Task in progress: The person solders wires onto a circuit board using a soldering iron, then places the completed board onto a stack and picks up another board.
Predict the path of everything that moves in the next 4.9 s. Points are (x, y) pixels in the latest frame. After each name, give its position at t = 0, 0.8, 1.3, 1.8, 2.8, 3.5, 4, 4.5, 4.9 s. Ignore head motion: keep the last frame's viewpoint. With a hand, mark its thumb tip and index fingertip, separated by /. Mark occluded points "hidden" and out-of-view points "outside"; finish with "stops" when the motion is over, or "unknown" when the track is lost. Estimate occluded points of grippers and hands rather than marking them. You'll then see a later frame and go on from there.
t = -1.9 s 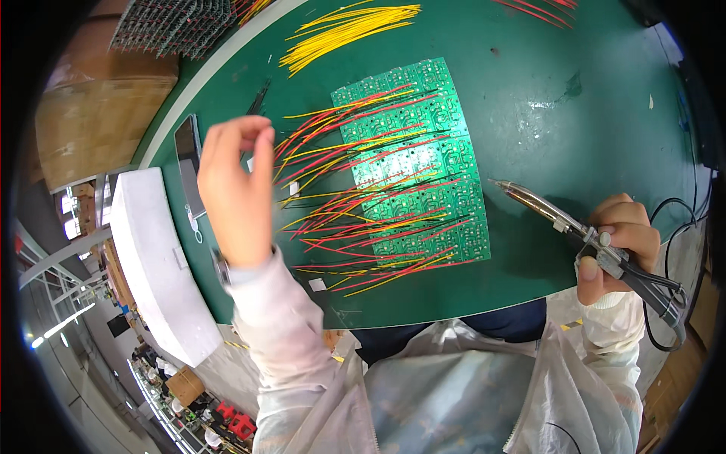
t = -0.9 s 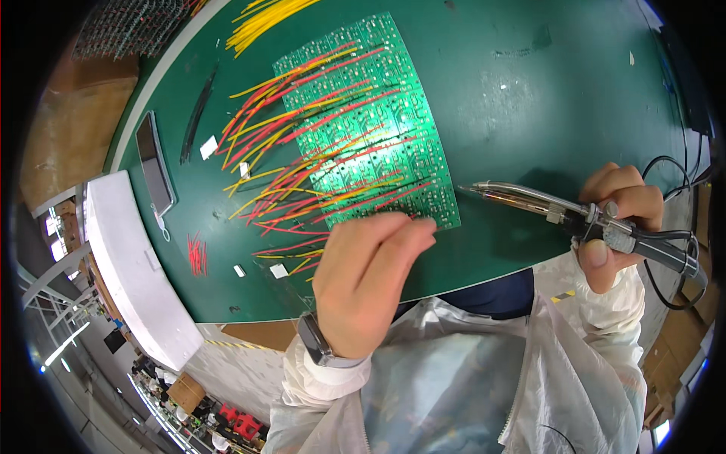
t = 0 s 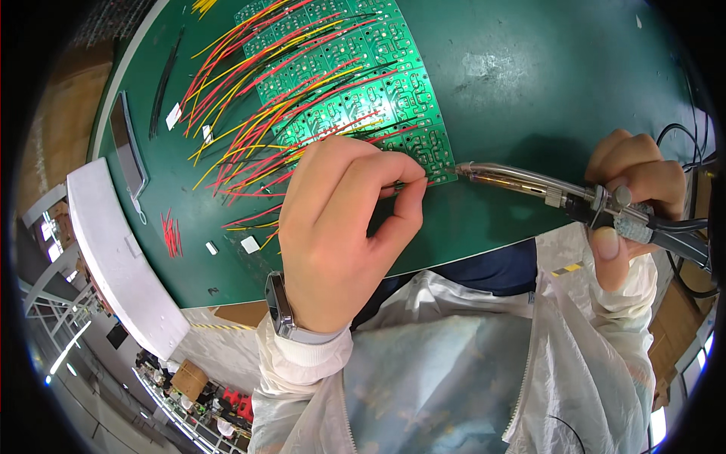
right hand: (584, 250)/(624, 191) (580, 251)/(618, 192) (575, 252)/(612, 196) (569, 260)/(608, 207) (572, 266)/(612, 205) (573, 257)/(611, 204) stops

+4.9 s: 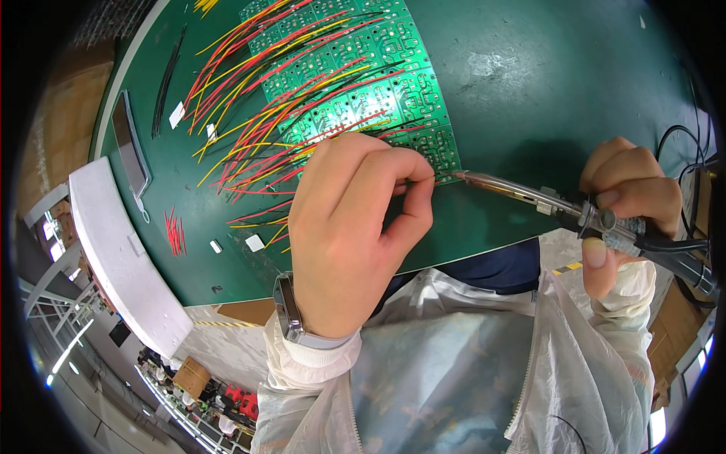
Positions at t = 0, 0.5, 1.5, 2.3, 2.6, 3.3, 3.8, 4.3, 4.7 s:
soldering iron with solder feeder: (592, 220) (592, 220) (629, 181) (611, 157) (611, 153) (610, 146) (610, 140) (607, 140) (604, 137)
black wire: (400, 184) (400, 184) (409, 183) (374, 192) (361, 195) stops
left hand: (404, 183)/(409, 170) (404, 183)/(409, 170) (405, 184)/(410, 172) (394, 204)/(396, 186) (335, 219)/(327, 209) (336, 254)/(329, 243) (320, 223)/(310, 222) (319, 225)/(307, 227) (320, 219)/(312, 217)
right hand: (577, 258)/(614, 205) (577, 257)/(616, 204) (622, 223)/(659, 160) (582, 170)/(623, 139) (582, 160)/(627, 131) (586, 156)/(627, 126) (586, 155)/(628, 124) (582, 152)/(626, 123) (583, 149)/(623, 121)

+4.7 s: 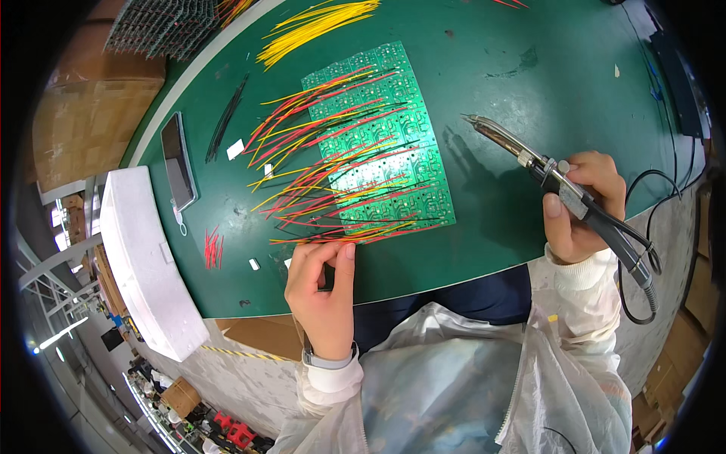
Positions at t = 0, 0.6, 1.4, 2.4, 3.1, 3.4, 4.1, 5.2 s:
soldering iron with solder feeder: (559, 185) (561, 186) (559, 190) (567, 193) (532, 89) (521, 77) (526, 98) (510, 100)
green circuit board with wires: (381, 143) (376, 164) stops
yellow wire: hidden hidden hidden (357, 2) (339, 90) (357, 93) (361, 96) (363, 95)
left hand: (349, 249)/(343, 247) (362, 274)/(356, 272) (331, 281)/(318, 286) outside (345, 96)/(338, 82) (365, 93)/(368, 85) (375, 96)/(372, 89) (374, 95)/(370, 90)
right hand: (544, 196)/(573, 171) (545, 195)/(573, 170) (543, 201)/(575, 177) (544, 196)/(572, 174) (511, 99)/(533, 75) (505, 86)/(534, 63) (513, 110)/(539, 71) (499, 108)/(527, 78)

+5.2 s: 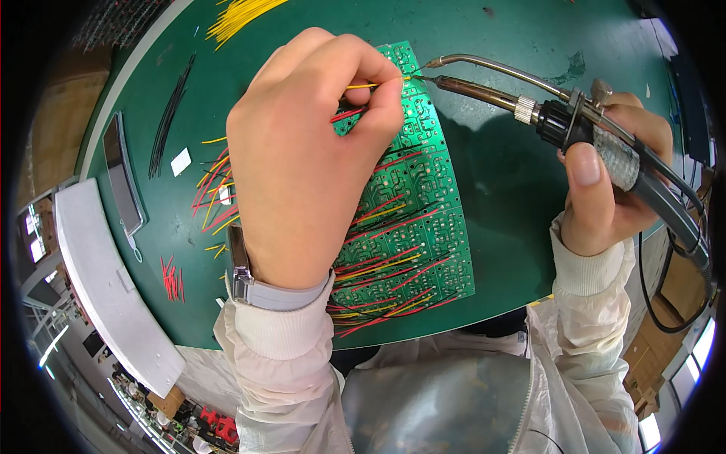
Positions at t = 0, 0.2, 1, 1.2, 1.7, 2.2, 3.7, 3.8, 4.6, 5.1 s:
soldering iron with solder feeder: (584, 134) (581, 136) (590, 149) (593, 151) (587, 165) (589, 162) (588, 215) (588, 216) (587, 218) (584, 220)
yellow wire: (358, 86) (359, 86) (374, 89) (352, 94) stops
yellow wire: hidden hidden hidden hidden outside outside (389, 146) stops
left hand: (373, 86)/(369, 79) (374, 85)/(370, 78) (366, 87)/(371, 76) (352, 58)/(362, 27) outside outside (385, 132)/(385, 126) stops
right hand: (576, 147)/(604, 107) (568, 151)/(601, 113) (577, 171)/(614, 133) (563, 162)/(620, 129) (550, 169)/(599, 139) (556, 164)/(600, 138) (585, 244)/(630, 177) (584, 242)/(628, 176) (570, 239)/(616, 191) (565, 245)/(614, 200)

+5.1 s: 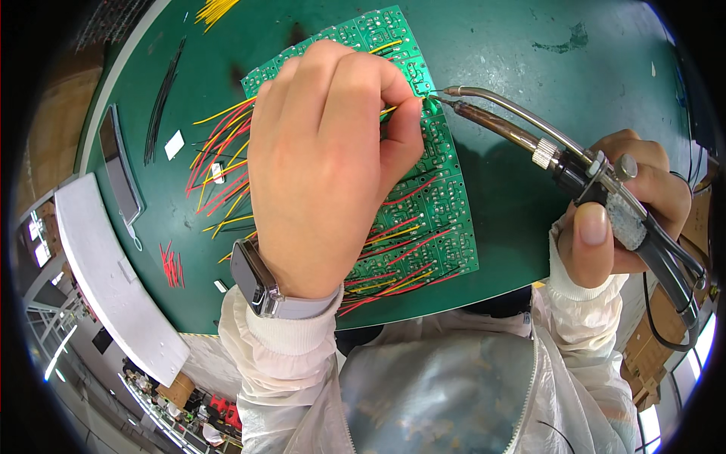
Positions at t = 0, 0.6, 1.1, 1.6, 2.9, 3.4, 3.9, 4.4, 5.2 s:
soldering iron with solder feeder: (593, 188) (588, 189) (591, 190) (601, 186) (603, 195) (603, 195) (602, 227) hidden hidden
yellow wire: (387, 111) (387, 110) (390, 112) (386, 109) (338, 130) stops
yellow wire: hidden hidden hidden hidden outside outside (430, 157) (438, 161) (439, 159)
left hand: (383, 97)/(377, 92) (380, 99)/(381, 91) (380, 102)/(382, 91) (381, 100)/(381, 87) outside outside (399, 175)/(405, 162) (402, 175)/(414, 160) (405, 172)/(411, 161)
right hand: (574, 215)/(624, 168) (566, 212)/(616, 172) (568, 217)/(621, 177) (582, 212)/(631, 172) (571, 205)/(620, 177) (573, 213)/(622, 184) (571, 240)/(624, 212) unknown

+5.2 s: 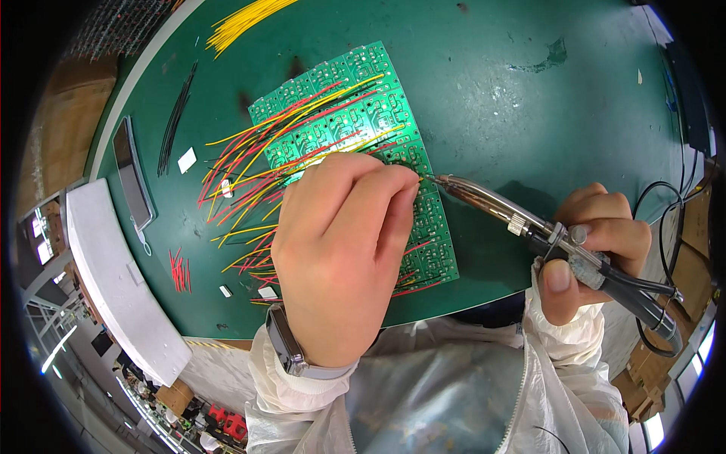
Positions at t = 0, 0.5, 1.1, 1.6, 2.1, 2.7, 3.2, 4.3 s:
soldering iron with solder feeder: hidden (557, 257) (573, 251) (574, 253) (588, 239) (582, 241) (589, 233) (579, 278)
yellow wire: (421, 178) (421, 179) (422, 179) (424, 178) (419, 182) (339, 219) stops
yellow wire: hidden hidden hidden hidden hidden outside outside (428, 227)
left hand: (390, 191)/(394, 182) (390, 193)/(394, 180) (391, 191)/(394, 182) (391, 193)/(396, 181) (391, 195)/(399, 180) outside outside (405, 240)/(407, 230)

